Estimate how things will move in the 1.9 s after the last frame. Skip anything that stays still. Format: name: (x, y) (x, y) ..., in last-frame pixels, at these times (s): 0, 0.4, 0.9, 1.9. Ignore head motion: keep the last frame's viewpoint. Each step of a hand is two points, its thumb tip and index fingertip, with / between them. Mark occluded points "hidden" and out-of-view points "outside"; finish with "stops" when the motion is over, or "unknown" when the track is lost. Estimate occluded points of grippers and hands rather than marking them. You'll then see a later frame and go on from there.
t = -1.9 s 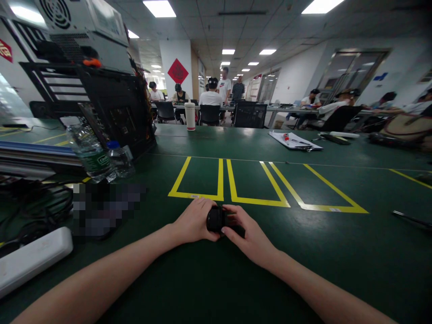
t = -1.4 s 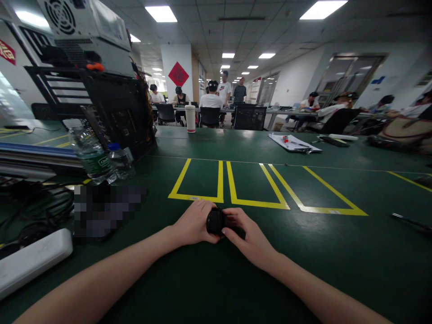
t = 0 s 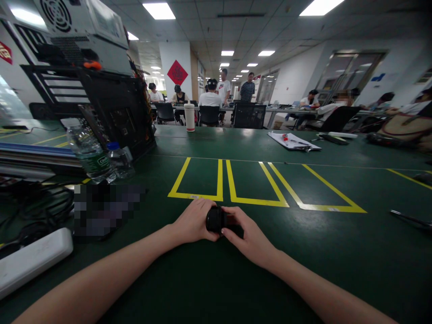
right hand: (226, 231)/(221, 211) (226, 229)/(222, 209) (227, 230)/(222, 214) (232, 239)/(235, 207)

